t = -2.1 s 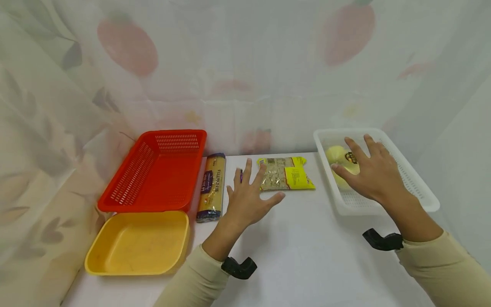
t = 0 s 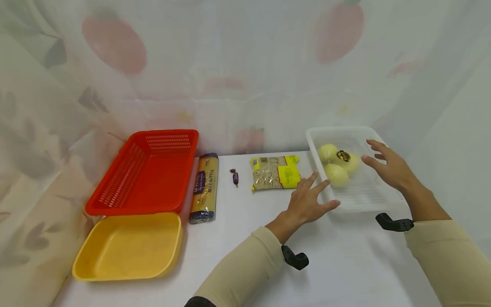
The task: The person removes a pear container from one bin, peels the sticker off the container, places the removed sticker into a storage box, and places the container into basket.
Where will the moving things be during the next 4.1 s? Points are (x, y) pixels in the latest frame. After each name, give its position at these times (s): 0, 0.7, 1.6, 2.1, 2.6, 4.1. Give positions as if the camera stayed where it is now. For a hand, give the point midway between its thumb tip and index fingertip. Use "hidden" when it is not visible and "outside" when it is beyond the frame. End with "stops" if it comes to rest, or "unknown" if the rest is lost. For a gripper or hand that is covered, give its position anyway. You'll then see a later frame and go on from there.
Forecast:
clear plastic pear container: (347, 168) (347, 168) (347, 168) (347, 168) (347, 168) (346, 157)
right hand: (362, 148) (369, 146) (375, 143) (371, 149) (365, 156) (357, 165)

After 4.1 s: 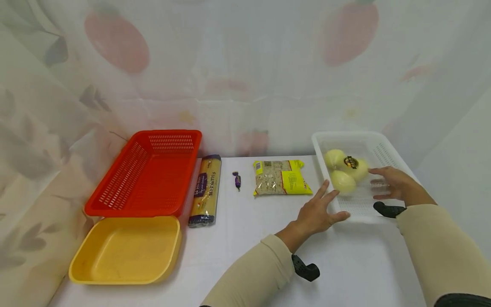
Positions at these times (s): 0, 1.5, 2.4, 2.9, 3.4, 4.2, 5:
clear plastic pear container: (354, 172) (363, 170) (372, 164) (375, 164) (373, 163) (359, 167) (335, 174)
round black and gold sticker: (351, 162) (361, 158) (372, 153) (374, 152) (372, 151) (356, 154) (330, 162)
left hand: (340, 203) (341, 203) (340, 202) (331, 173) (332, 161) (325, 157) (301, 164)
right hand: (365, 172) (381, 168) (393, 163) (396, 162) (396, 161) (379, 163) (356, 181)

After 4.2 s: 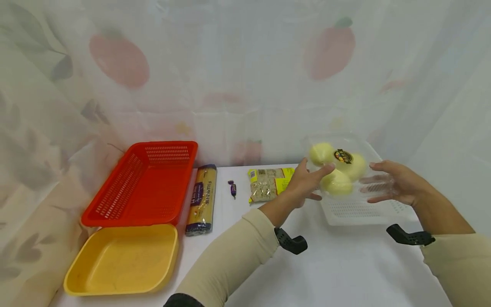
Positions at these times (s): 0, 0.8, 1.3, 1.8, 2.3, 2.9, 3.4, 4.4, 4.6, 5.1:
clear plastic pear container: (345, 168) (323, 175) (308, 182) (293, 191) (282, 207) (271, 221) (266, 227) (261, 236) stops
round black and gold sticker: (343, 157) (320, 164) (306, 172) (292, 184) (280, 198) (269, 214) (263, 220) (258, 228) stops
left hand: (315, 161) (293, 168) (279, 175) (264, 186) (251, 201) (240, 218) (235, 226) (231, 235) stops
right hand: (364, 165) (344, 182) (332, 191) (319, 203) (305, 217) (291, 230) (285, 235) (279, 244) stops

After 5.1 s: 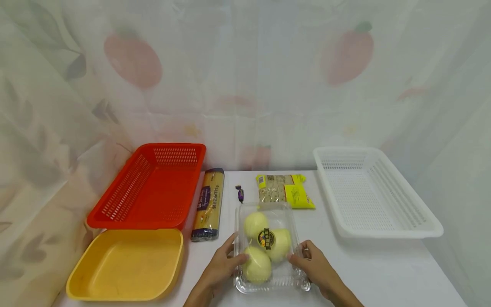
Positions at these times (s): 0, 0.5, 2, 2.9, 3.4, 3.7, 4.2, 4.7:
right hand: (287, 256) (287, 256) (287, 255) (284, 222) (270, 220) (266, 223) (262, 227) (261, 229)

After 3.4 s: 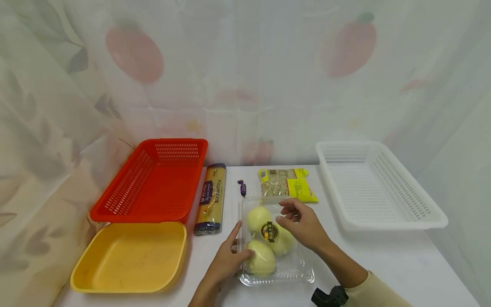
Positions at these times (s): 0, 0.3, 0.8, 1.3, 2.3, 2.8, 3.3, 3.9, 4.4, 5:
right hand: (273, 213) (269, 216) (266, 221) (264, 223) (263, 221) (262, 223) stops

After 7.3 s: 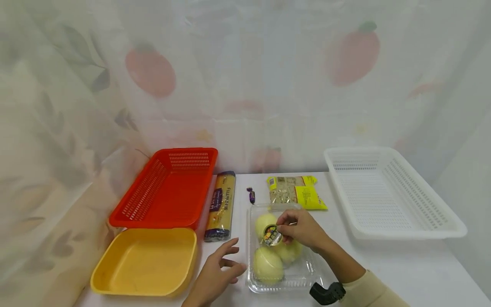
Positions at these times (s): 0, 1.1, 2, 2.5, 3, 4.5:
round black and gold sticker: (272, 235) (273, 235) (273, 235) (273, 235) (274, 235) (262, 227)
left hand: (237, 252) (168, 256) (110, 262) (98, 261) (105, 269) (107, 275)
right hand: (272, 231) (273, 231) (273, 231) (273, 232) (273, 231) (263, 225)

